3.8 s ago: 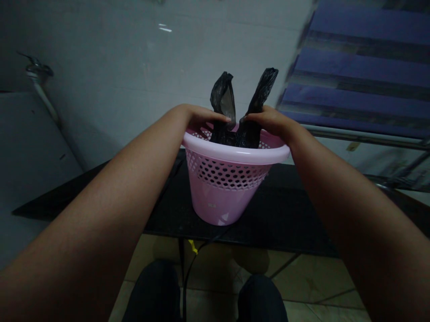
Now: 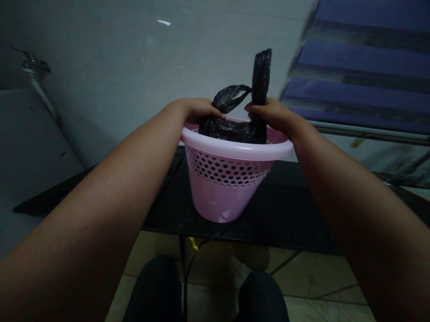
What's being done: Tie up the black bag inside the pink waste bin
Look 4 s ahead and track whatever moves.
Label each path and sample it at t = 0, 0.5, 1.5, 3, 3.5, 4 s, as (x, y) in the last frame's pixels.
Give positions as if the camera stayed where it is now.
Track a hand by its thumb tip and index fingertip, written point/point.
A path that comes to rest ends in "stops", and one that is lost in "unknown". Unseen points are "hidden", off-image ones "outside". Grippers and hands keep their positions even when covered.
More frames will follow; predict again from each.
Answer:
left hand: (226, 121)/(232, 118) (222, 122)/(230, 118) (222, 124)/(232, 119) (226, 125)/(228, 126) (216, 128)/(225, 125) (224, 126)/(226, 127)
right hand: (245, 110)/(246, 111) (247, 122)/(248, 115) (245, 116)/(247, 116) (248, 119)/(248, 116) (250, 123)/(247, 118) (251, 121)/(247, 118)

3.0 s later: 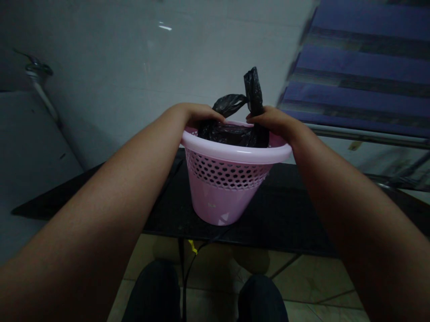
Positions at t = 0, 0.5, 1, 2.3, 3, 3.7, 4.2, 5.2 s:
left hand: (225, 128)/(227, 129) (215, 131)/(224, 128) (223, 130)/(225, 130) (217, 133)/(224, 132) (226, 125)/(224, 128) (223, 126)/(225, 129) (223, 126)/(226, 129) (233, 98)/(232, 105)
right hand: (246, 122)/(247, 119) (249, 126)/(246, 121) (249, 125)/(246, 122) (243, 127)/(240, 129) (241, 120)/(241, 126) (244, 125)/(242, 127) (243, 124)/(241, 124) (247, 95)/(248, 103)

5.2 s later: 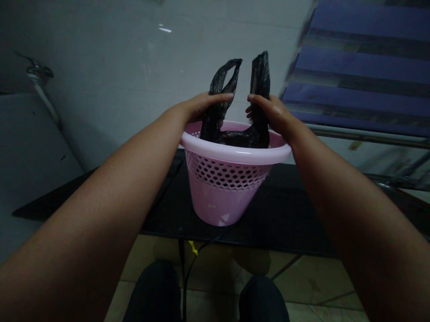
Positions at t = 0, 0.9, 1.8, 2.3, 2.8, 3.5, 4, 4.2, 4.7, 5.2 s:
left hand: (232, 98)/(232, 105) (221, 114)/(226, 107) (220, 109)/(223, 110) (223, 106)/(225, 109) (221, 82)/(224, 105) (219, 89)/(222, 98) (221, 96)/(222, 104) (221, 99)/(223, 103) (218, 103)/(223, 102) (218, 106)/(223, 103)
right hand: (246, 95)/(248, 103) (246, 109)/(251, 104) (248, 105)/(249, 109) (248, 105)/(249, 112) (247, 90)/(248, 107) (249, 96)/(248, 109) (251, 96)/(250, 100) (247, 98)/(250, 99) (249, 104)/(248, 102) (250, 103)/(253, 100)

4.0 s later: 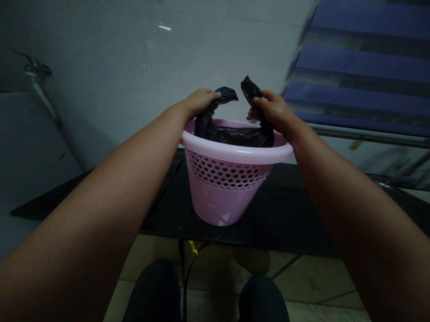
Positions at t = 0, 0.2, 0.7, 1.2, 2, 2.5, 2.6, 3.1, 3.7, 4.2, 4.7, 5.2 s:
left hand: (221, 95)/(222, 103) (221, 98)/(223, 102) (218, 101)/(223, 101) (219, 105)/(224, 102) (223, 99)/(225, 103) (224, 105)/(227, 104) (226, 101)/(227, 104) (225, 103)/(227, 108) (226, 109)/(230, 106) (223, 116)/(224, 111) (224, 118)/(229, 111) (222, 120)/(229, 113)
right hand: (251, 95)/(251, 99) (248, 97)/(251, 98) (249, 102)/(249, 100) (250, 102)/(254, 99) (251, 105)/(249, 110) (242, 110)/(246, 112) (242, 110)/(245, 112) (243, 104)/(244, 109) (241, 103)/(239, 106) (242, 103)/(240, 108) (240, 101)/(239, 106) (241, 99)/(238, 103)

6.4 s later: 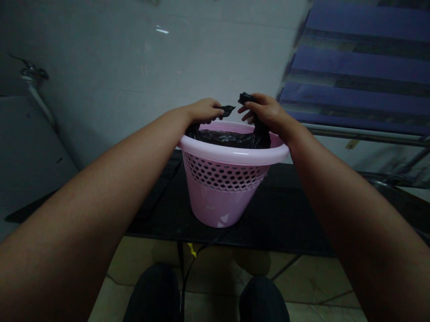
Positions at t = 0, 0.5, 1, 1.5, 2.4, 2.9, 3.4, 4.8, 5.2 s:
right hand: (241, 102)/(240, 102) (241, 110)/(242, 114) (238, 111)/(240, 122) (239, 108)/(240, 114) (244, 110)/(243, 113) (242, 106)/(243, 114) (238, 109)/(242, 118) (242, 106)/(246, 110) (242, 102)/(247, 111)

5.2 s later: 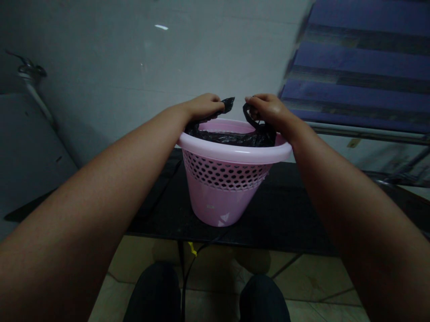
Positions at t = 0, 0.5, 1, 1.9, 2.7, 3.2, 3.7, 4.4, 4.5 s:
left hand: (225, 111)/(225, 114) (224, 111)/(224, 115) (225, 112)/(224, 116) (225, 107)/(225, 114) (225, 105)/(227, 108) (217, 111)/(221, 111) (216, 106)/(220, 108) (219, 102)/(223, 98) (218, 103)/(223, 97)
right hand: (243, 99)/(249, 108) (244, 103)/(246, 105) (246, 102)/(243, 103) (243, 105)/(244, 104) (243, 105)/(244, 108) (247, 102)/(247, 106) (249, 101)/(248, 105) (250, 105)/(248, 109) (250, 105)/(248, 110)

